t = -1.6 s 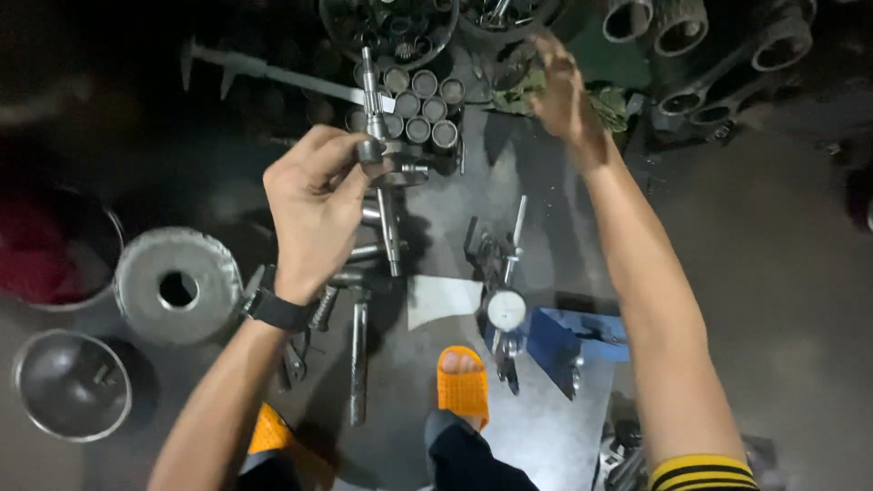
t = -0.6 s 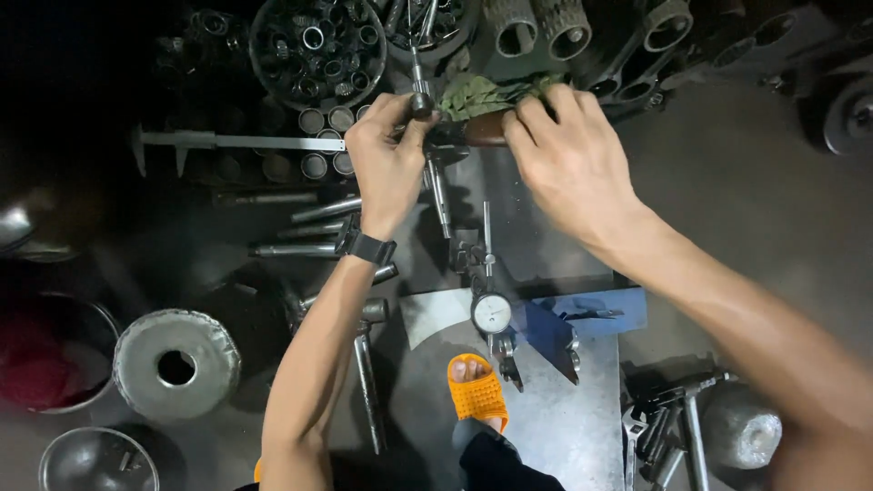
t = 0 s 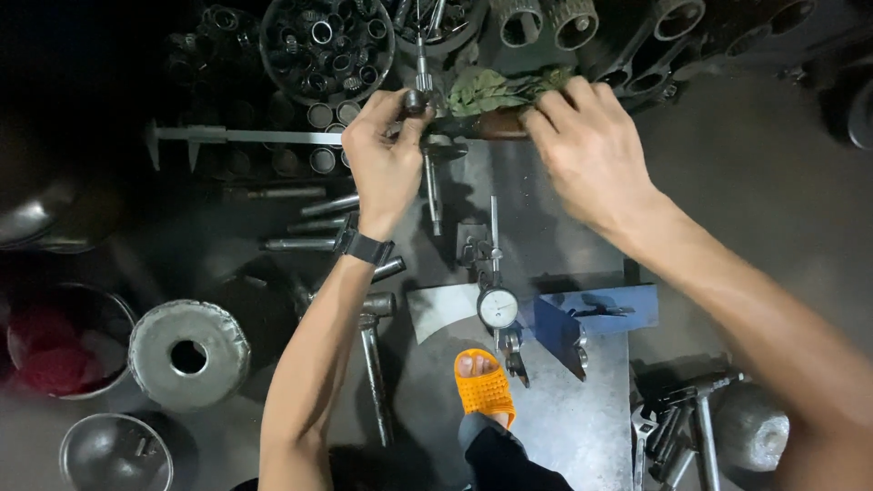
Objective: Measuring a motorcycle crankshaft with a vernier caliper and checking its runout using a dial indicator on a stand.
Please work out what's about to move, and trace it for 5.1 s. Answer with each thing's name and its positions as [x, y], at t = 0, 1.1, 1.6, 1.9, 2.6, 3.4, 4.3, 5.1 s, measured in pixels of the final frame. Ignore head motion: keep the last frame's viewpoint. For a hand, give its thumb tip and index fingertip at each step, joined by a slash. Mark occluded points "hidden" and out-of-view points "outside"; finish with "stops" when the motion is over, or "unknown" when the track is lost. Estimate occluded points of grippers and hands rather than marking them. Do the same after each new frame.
steel crankshaft with connecting rod: [428, 139] [344, 222] outside outside outside outside outside outside
left hand: [424, 110]/[428, 105] [326, 236]/[340, 220] outside outside outside outside outside outside
right hand: [550, 120]/[539, 118] [392, 219]/[385, 172] outside outside outside outside outside outside

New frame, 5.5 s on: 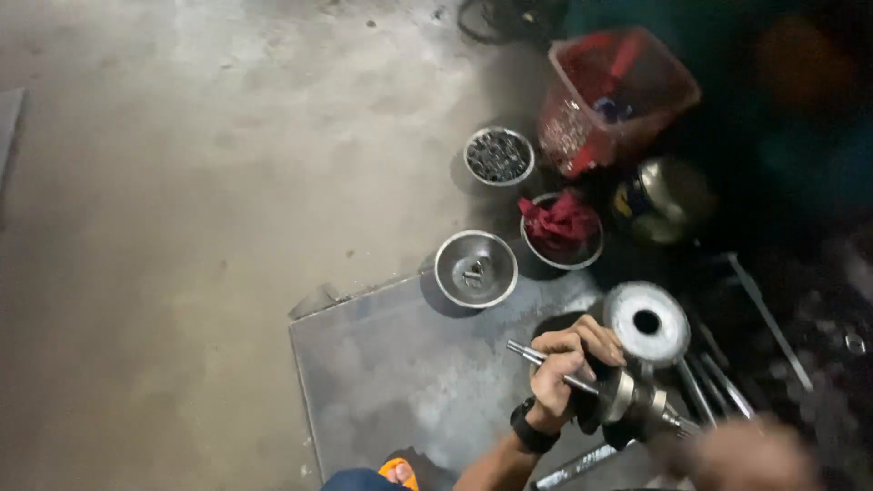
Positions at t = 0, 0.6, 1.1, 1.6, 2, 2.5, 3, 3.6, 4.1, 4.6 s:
right hand: [733, 418]/[699, 413] outside/[612, 482] [726, 399]/[696, 388] [633, 465]/[633, 488] outside [700, 389]/[703, 420] outside [639, 439]/[629, 434] [740, 397]/[713, 418] [667, 416]/[661, 407]

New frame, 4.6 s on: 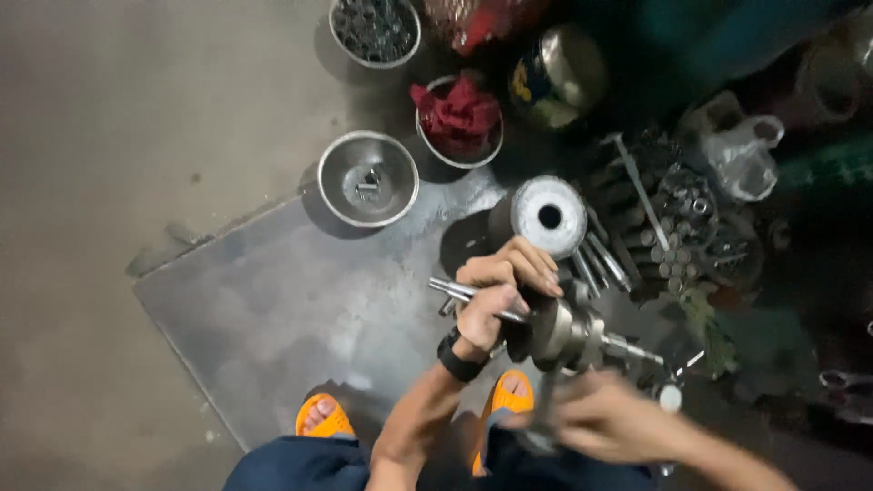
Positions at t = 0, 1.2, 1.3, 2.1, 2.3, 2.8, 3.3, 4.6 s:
steel crankshaft with connecting rod: [565, 333] [574, 327] [570, 318] [571, 314] [566, 309] [589, 333] [583, 322] [503, 297]
vernier caliper: [641, 191] [641, 191] [641, 191] [641, 191] [641, 191] [641, 191] [641, 191] [667, 187]
left hand: [522, 296]/[523, 315] [523, 291]/[525, 310] [521, 289]/[523, 309] [528, 285]/[533, 299] [519, 280]/[522, 301] [544, 295]/[542, 315] [531, 293]/[537, 308] [478, 274]/[500, 269]
right hand: [589, 324]/[583, 315] [574, 324]/[554, 317] [566, 365]/[539, 364] [732, 255]/[724, 235] [608, 337]/[598, 293] [626, 288]/[608, 270] [655, 360]/[615, 353] [654, 199]/[659, 201]

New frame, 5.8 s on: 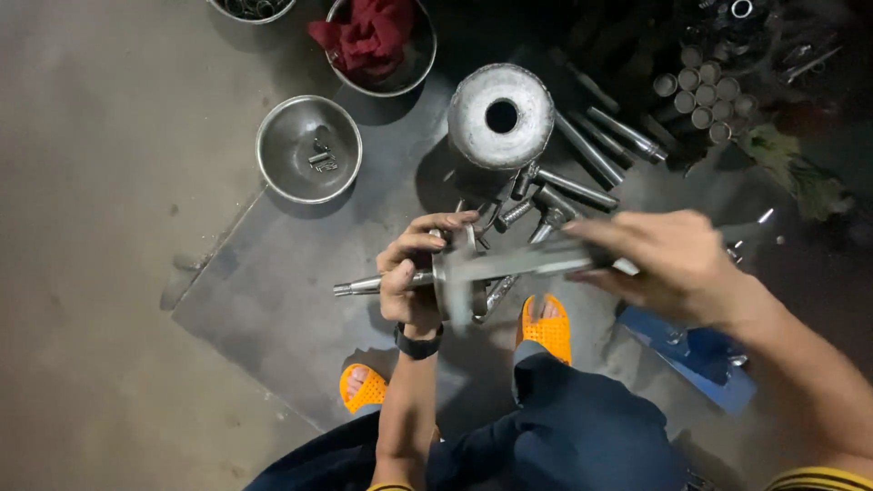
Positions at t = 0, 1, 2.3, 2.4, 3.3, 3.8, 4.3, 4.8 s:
steel crankshaft with connecting rod: [460, 273] [468, 284] [471, 270] [470, 269] [419, 247] [411, 216] [484, 274] [746, 417]
vernier caliper: [587, 255] [588, 250] [580, 233] [579, 233] [650, 5] [626, 13] hidden hidden
left hand: [414, 271]/[445, 249] [416, 277]/[453, 252] [423, 262]/[454, 239] [423, 261]/[454, 238] [398, 210]/[424, 193] [371, 223]/[391, 194] [446, 268]/[481, 246] [766, 382]/[772, 376]
right hand: [585, 267]/[577, 226] [552, 271]/[533, 228] [539, 264]/[525, 215] [539, 264]/[524, 215] outside [627, 29]/[636, 7] [502, 403]/[547, 320] outside/[800, 465]

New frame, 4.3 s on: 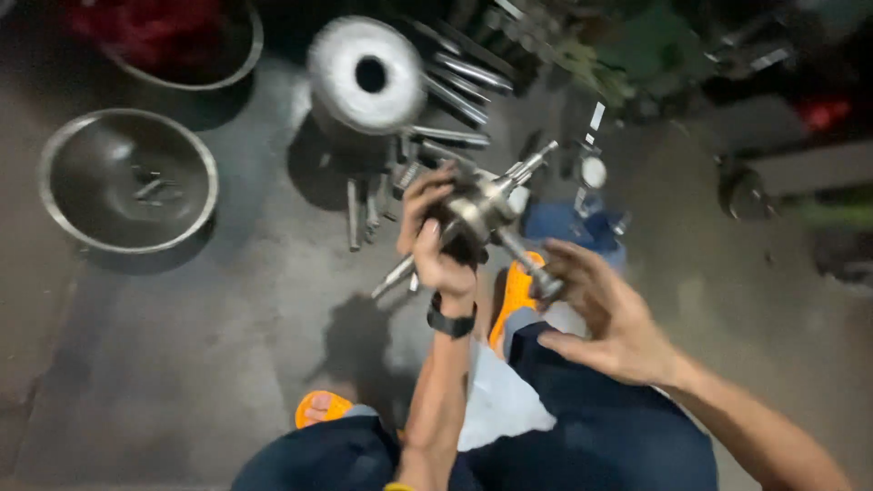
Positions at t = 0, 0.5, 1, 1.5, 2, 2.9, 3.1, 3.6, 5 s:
steel crankshaft with connecting rod: [475, 215] [691, 249] [778, 244] [656, 225] [640, 215] [587, 239] [590, 237] [589, 238] [577, 252]
dial indicator on magnetic stand: [593, 172] [593, 172] [593, 172] [593, 172] [593, 172] [541, 190] [539, 191] [538, 191] [556, 185]
left hand: [435, 225]/[456, 190] [688, 218]/[683, 215] [703, 208]/[674, 204] [593, 218]/[593, 210] [583, 209]/[581, 204] [521, 165]/[541, 122] stops
right hand: [536, 329]/[541, 236] [758, 285]/[740, 262] [775, 255]/[775, 245] [679, 227]/[687, 220] [661, 212]/[668, 208] [636, 239]/[628, 247] [633, 238]/[630, 251] [631, 238]/[629, 248] [625, 255]/[621, 256]

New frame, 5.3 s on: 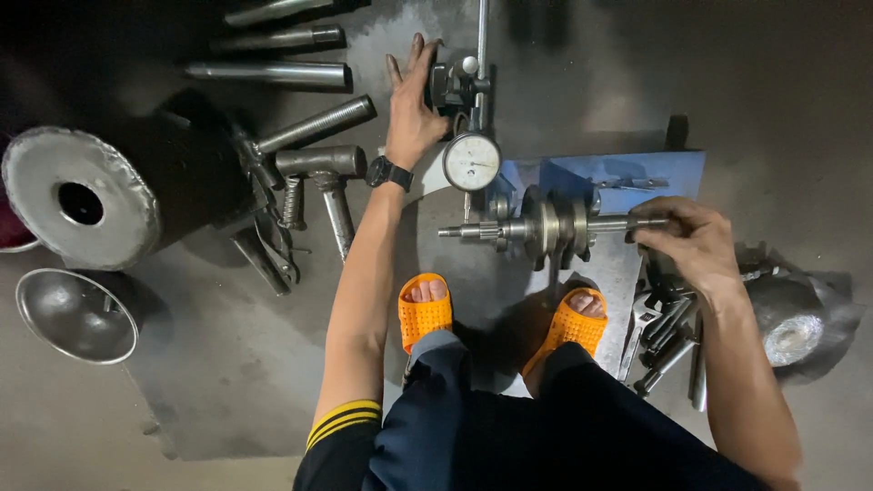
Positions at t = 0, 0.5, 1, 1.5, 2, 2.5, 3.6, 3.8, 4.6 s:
steel crankshaft with connecting rod: [557, 228] [559, 227] [563, 225] [559, 228] [556, 227] [557, 229] [778, 329] [832, 311] outside
left hand: [435, 119]/[434, 40] [436, 117]/[434, 39] [437, 118]/[433, 40] [435, 131]/[418, 76] [454, 271]/[460, 261] [481, 247]/[477, 250] [867, 327]/[842, 292] [860, 376]/outside [755, 349]/[748, 323]
right hand: [635, 235]/[639, 213] [643, 223]/[641, 214] [653, 223]/[639, 206] [637, 236]/[642, 212] [640, 225]/[640, 216] [642, 226]/[638, 207] [679, 373]/[740, 295] [801, 326]/[847, 315] [861, 356]/outside

